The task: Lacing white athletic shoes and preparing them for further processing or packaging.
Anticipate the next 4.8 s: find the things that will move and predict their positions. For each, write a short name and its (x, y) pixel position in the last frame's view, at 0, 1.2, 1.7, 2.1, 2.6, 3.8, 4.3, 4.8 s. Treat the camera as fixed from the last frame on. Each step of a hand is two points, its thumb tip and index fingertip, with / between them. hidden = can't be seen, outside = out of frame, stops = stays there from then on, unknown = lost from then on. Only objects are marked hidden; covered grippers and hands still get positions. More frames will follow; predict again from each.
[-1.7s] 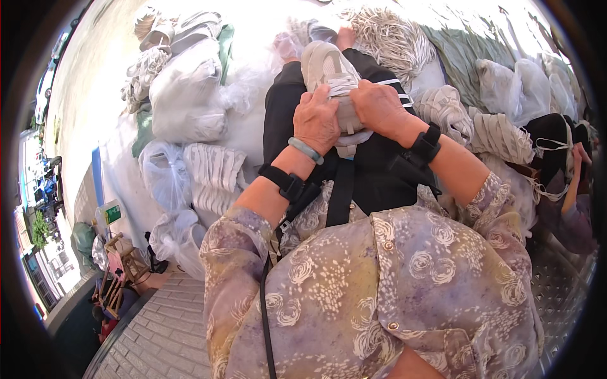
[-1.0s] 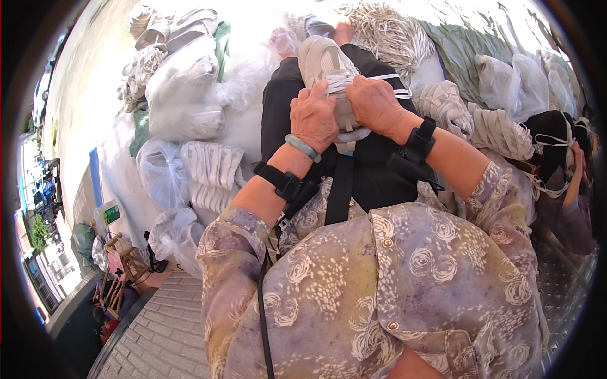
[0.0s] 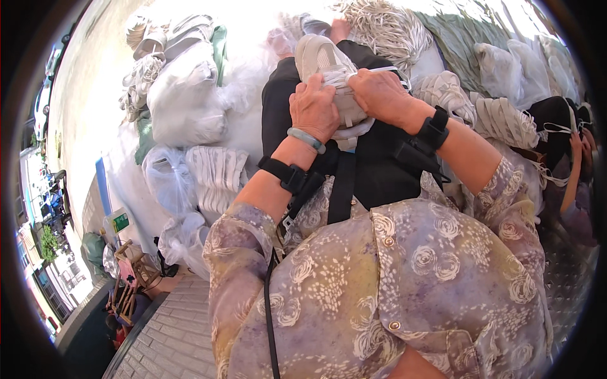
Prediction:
flat white shoelace: (340, 78) (338, 78) (346, 82) (345, 86) (343, 82) (334, 86) (329, 92) (336, 89)
left hand: (326, 103)/(331, 94) (335, 100)/(334, 93) (331, 97)/(327, 93) (219, 142)/(217, 141) (313, 109)/(311, 100) (228, 132)/(228, 126) (184, 154)/(182, 146) (285, 118)/(277, 104)
right hand: (358, 93)/(360, 89) (344, 97)/(345, 95) (376, 87)/(365, 76) (390, 47)/(387, 41) (381, 44)/(376, 42) (357, 87)/(358, 85) (345, 92)/(338, 84) (378, 93)/(372, 88)

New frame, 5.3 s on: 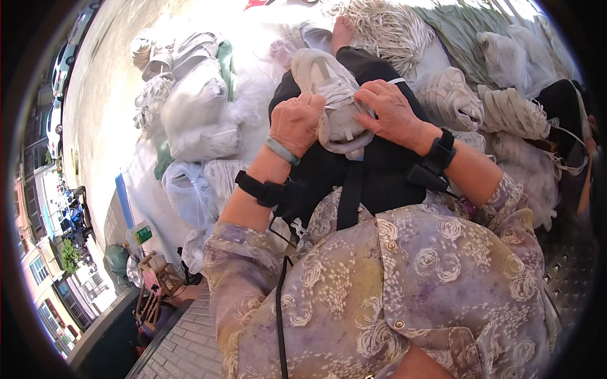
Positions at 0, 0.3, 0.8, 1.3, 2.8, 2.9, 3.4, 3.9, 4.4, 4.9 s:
left hand: (315, 110)/(315, 106) (306, 125)/(308, 124) (286, 139)/(289, 138) (163, 188)/(163, 183) (349, 124)/(352, 104) (349, 126)/(352, 108) (295, 114)/(302, 119) (282, 126)/(287, 131) (320, 106)/(318, 107) (321, 101)/(316, 100)
right hand: (361, 110)/(360, 100) (369, 105)/(366, 100) (400, 104)/(391, 100) (516, 65)/(511, 58) (363, 94)/(366, 95) (363, 94)/(366, 95) (364, 92)/(365, 93) (364, 97)/(372, 98) (353, 122)/(349, 119) (344, 117)/(341, 111)

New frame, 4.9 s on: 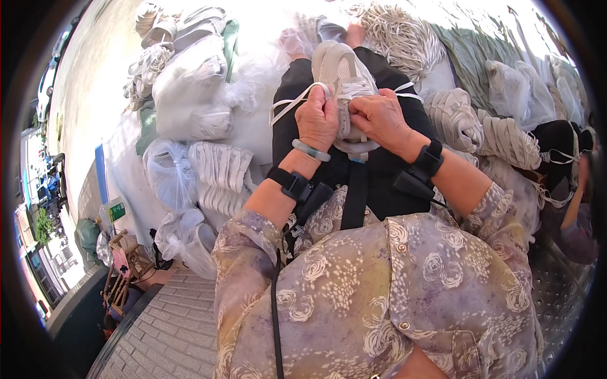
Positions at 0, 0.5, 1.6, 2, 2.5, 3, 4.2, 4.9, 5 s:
flat white shoelace: (353, 90) (351, 88) (352, 96) (351, 94) (351, 96) (348, 94) (359, 90) (342, 97) (346, 97)
left hand: (335, 97)/(330, 95) (339, 99)/(332, 96) (295, 86)/(300, 88) (323, 93)/(327, 95) (341, 127)/(323, 104) (338, 117)/(322, 96) (350, 106)/(347, 101) (269, 154)/(263, 142) (295, 135)/(290, 121)
right hand: (355, 117)/(353, 111) (350, 111)/(349, 110) (434, 133)/(438, 133) (500, 177)/(502, 179) (437, 150)/(439, 145) (364, 112)/(375, 92) (371, 114)/(373, 98) (371, 116)/(377, 92) (371, 115)/(379, 91)

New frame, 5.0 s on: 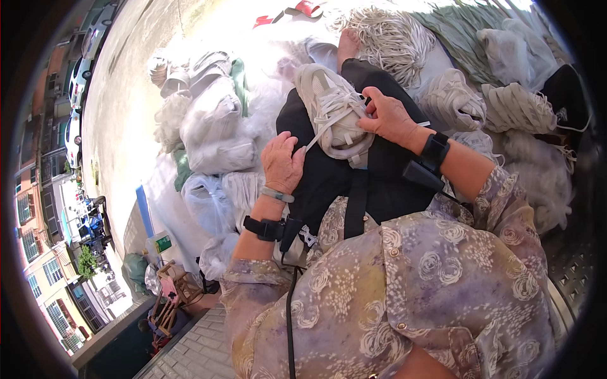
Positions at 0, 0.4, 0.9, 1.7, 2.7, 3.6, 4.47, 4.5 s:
left hand: (301, 154)/(293, 142) (321, 139)/(318, 132) (320, 142)/(317, 135) (303, 165)/(302, 174) (241, 203)/(239, 205) (311, 118)/(318, 121) (317, 132)/(319, 135) (318, 133)/(320, 135)
right hand: (362, 120)/(364, 95) (357, 94)/(359, 93) (358, 92)/(359, 91) (359, 102)/(360, 97) (501, 114)/(500, 111) (369, 100)/(369, 104) stops

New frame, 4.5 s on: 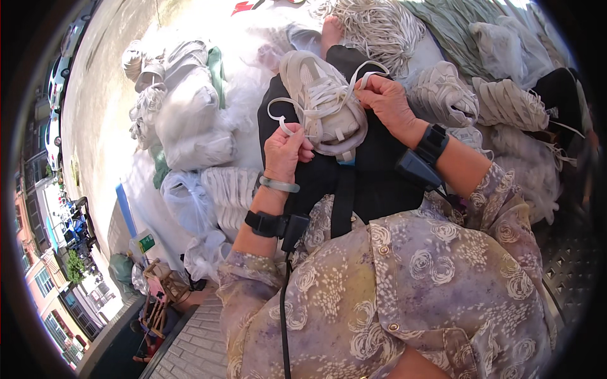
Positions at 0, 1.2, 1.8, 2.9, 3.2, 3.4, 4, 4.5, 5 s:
left hand: (301, 128)/(303, 130) (311, 110)/(308, 108) (311, 106)/(306, 106) (322, 121)/(314, 114) (334, 114)/(330, 110) (333, 112)/(328, 108) (287, 154)/(285, 151) (277, 145)/(269, 136) (280, 123)/(281, 125)
right hand: (356, 92)/(355, 93) (334, 121)/(330, 125) (327, 119)/(322, 122) (356, 112)/(363, 101) (346, 117)/(351, 109) (345, 113)/(349, 111) (354, 115)/(354, 96) (355, 90)/(355, 69) (355, 92)/(353, 93)

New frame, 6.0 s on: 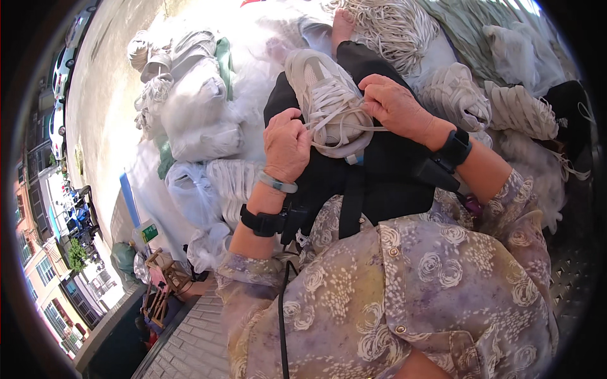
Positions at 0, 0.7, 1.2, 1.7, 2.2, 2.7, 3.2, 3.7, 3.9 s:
left hand: (308, 133)/(302, 133) (289, 130)/(286, 135) (337, 142)/(332, 133) (277, 175)/(268, 175) (272, 155)/(270, 158) (314, 108)/(308, 109) (310, 131)/(309, 130) (272, 161)/(270, 151) (252, 165)/(249, 164)
right hand: (366, 106)/(375, 102) (387, 85)/(393, 90) (382, 134)/(384, 124) (442, 123)/(446, 130) (454, 119)/(458, 125) (454, 119)/(454, 123) (456, 117)/(459, 117) (468, 115)/(471, 109) (472, 109)/(474, 105)

